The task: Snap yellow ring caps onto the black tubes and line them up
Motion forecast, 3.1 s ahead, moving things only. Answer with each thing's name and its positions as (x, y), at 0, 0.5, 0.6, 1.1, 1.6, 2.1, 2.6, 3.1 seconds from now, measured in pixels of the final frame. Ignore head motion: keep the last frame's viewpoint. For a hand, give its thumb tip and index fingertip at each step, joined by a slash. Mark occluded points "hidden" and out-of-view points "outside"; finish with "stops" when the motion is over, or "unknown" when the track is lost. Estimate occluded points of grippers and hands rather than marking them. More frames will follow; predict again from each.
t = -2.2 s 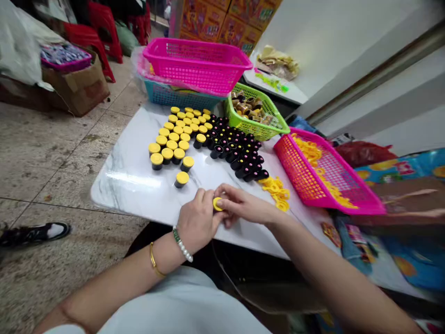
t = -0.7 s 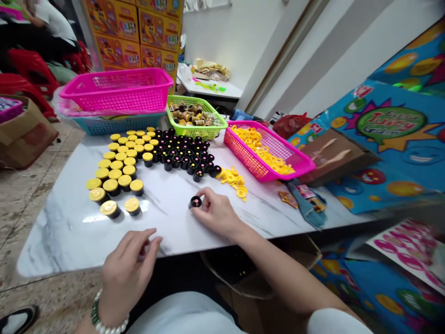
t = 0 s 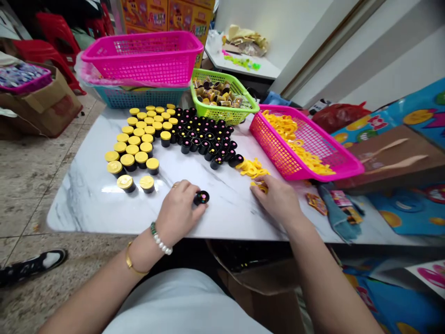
black tube: (202, 198) (175, 202) (179, 204) (179, 206) (180, 206) (176, 206) (180, 208) (178, 210)
yellow ring cap: (259, 185) (212, 197) (213, 200) (211, 201) (193, 208) (180, 247) (195, 216) (193, 222)
left hand: (202, 201)/(200, 195) (182, 209)/(178, 197) (184, 211)/(180, 199) (182, 213)/(179, 203) (182, 213)/(178, 205) (177, 210)/(175, 203) (180, 213)/(182, 206) (179, 214)/(180, 203)
right hand: (254, 186)/(255, 182) (209, 199)/(202, 190) (211, 203)/(205, 198) (204, 195)/(205, 180) (204, 196)/(203, 188) (191, 241)/(177, 238) (194, 213)/(197, 199) (188, 221)/(193, 214)

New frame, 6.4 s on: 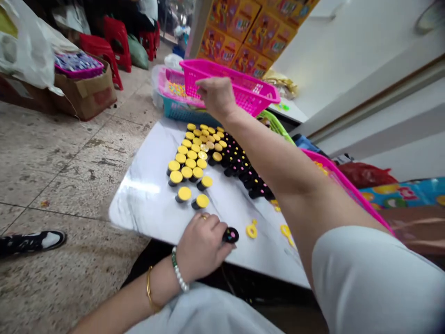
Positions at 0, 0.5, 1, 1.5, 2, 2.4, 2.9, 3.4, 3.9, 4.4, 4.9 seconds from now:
yellow ring cap: (252, 231) (252, 231) (252, 231) (252, 231) (252, 231) (252, 231) (260, 236) (256, 248) (250, 242) (250, 252) (254, 251)
left hand: (233, 245)/(226, 234) (231, 243)/(227, 232) (229, 239)/(223, 234) (230, 239)/(228, 229) (227, 236)/(226, 228) (228, 238)/(225, 230) (229, 240)/(229, 226) (230, 246)/(234, 227) (231, 246)/(231, 236) stops

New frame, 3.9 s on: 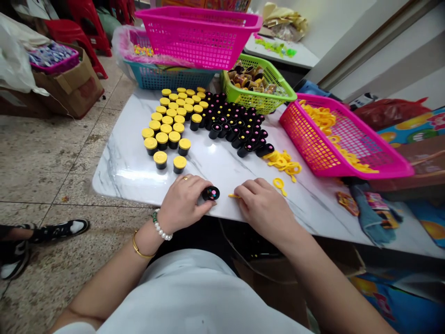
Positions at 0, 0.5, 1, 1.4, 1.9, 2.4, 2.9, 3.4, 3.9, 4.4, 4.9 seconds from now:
yellow ring cap: (234, 196) (231, 202) (235, 201) (235, 202) (363, 261) hidden hidden hidden hidden hidden hidden
yellow ring cap: (278, 184) (278, 184) (278, 184) (278, 184) (278, 184) (278, 184) (281, 183) (246, 202) (245, 206) (213, 193) (213, 193)
right hand: (239, 195)/(239, 198) (232, 205)/(232, 190) (235, 200)/(231, 191) (234, 199)/(242, 192) (234, 196)/(231, 188) (308, 207)/(302, 208) (280, 203)/(284, 186) (242, 227)/(261, 199) (244, 223)/(242, 211) (211, 189)/(211, 187) (211, 186)/(216, 190)

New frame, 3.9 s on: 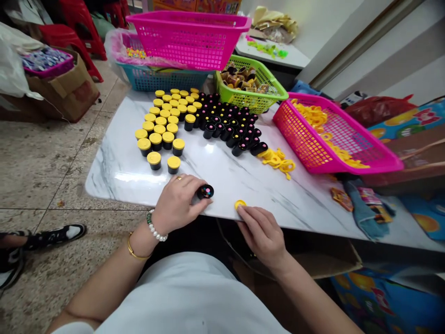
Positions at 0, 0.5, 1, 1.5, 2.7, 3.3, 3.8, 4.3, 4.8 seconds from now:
black tube with yellow cap: (154, 161) (154, 161) (154, 161) (154, 161) (154, 161) (154, 161) (154, 161) (149, 154) (153, 151)
black tube with yellow cap: (173, 164) (173, 164) (173, 164) (173, 164) (173, 164) (173, 164) (173, 164) (163, 154) (163, 146)
black tube: (206, 192) (203, 194) (207, 197) (204, 193) (212, 197) (212, 193) (197, 166) (178, 150) (169, 147)
yellow ring cap: (240, 205) (208, 193) (210, 193) (209, 191) (213, 194) (212, 190) (198, 160) (173, 144) (169, 141)
left hand: (208, 198)/(206, 189) (208, 197)/(206, 189) (210, 198)/(209, 190) (210, 198)/(207, 185) (210, 199)/(205, 195) (209, 201)/(206, 194) (197, 192)/(191, 172) (177, 168)/(174, 165) (181, 174)/(176, 165)
right hand: (240, 222)/(236, 210) (204, 188)/(205, 186) (205, 186)/(210, 189) (207, 185)/(207, 190) (198, 188)/(208, 187) (199, 192)/(205, 189) (194, 156)/(197, 159) (175, 127)/(181, 133) (188, 137)/(191, 142)

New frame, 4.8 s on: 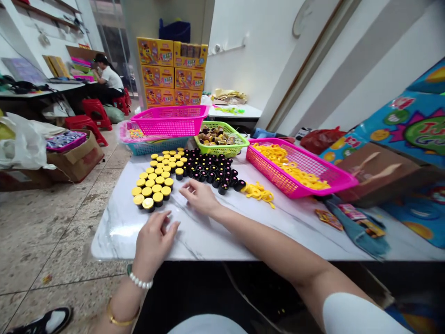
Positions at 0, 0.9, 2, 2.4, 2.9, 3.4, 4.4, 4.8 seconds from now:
left hand: (178, 221)/(173, 212) (209, 196)/(202, 191) (196, 172)/(195, 173) (194, 172)/(196, 175) (204, 175)/(201, 176) (203, 174)/(201, 173) (243, 229)/(243, 208) (243, 228)/(243, 206)
right hand: (180, 188)/(183, 191) (253, 185)/(252, 176) (236, 159)/(229, 168) (238, 192)/(238, 190) (233, 179)/(236, 174) (235, 147)/(230, 153) (227, 149)/(220, 155) (226, 150)/(218, 155)

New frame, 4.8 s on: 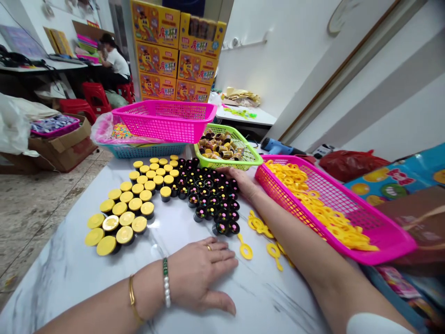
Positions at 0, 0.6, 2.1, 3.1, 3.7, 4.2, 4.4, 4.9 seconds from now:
bunch of open black tubes: (213, 194) (214, 197) (217, 215) stops
black tube: hidden hidden hidden hidden (182, 227) (181, 286) (185, 297) (179, 303)
yellow ring cap: hidden hidden hidden (339, 331) (310, 297) outside outside (175, 323)
left hand: (239, 319)/(242, 264) (243, 323)/(245, 259) outside/(245, 296) (239, 309)/(233, 287) (195, 238)/(191, 224) (180, 288)/(179, 273) (185, 310)/(185, 288) (186, 312)/(182, 305)
right hand: (229, 168)/(218, 172) (226, 171)/(216, 173) (222, 185)/(208, 184) (318, 169)/(278, 169) (305, 293)/(299, 278) unknown

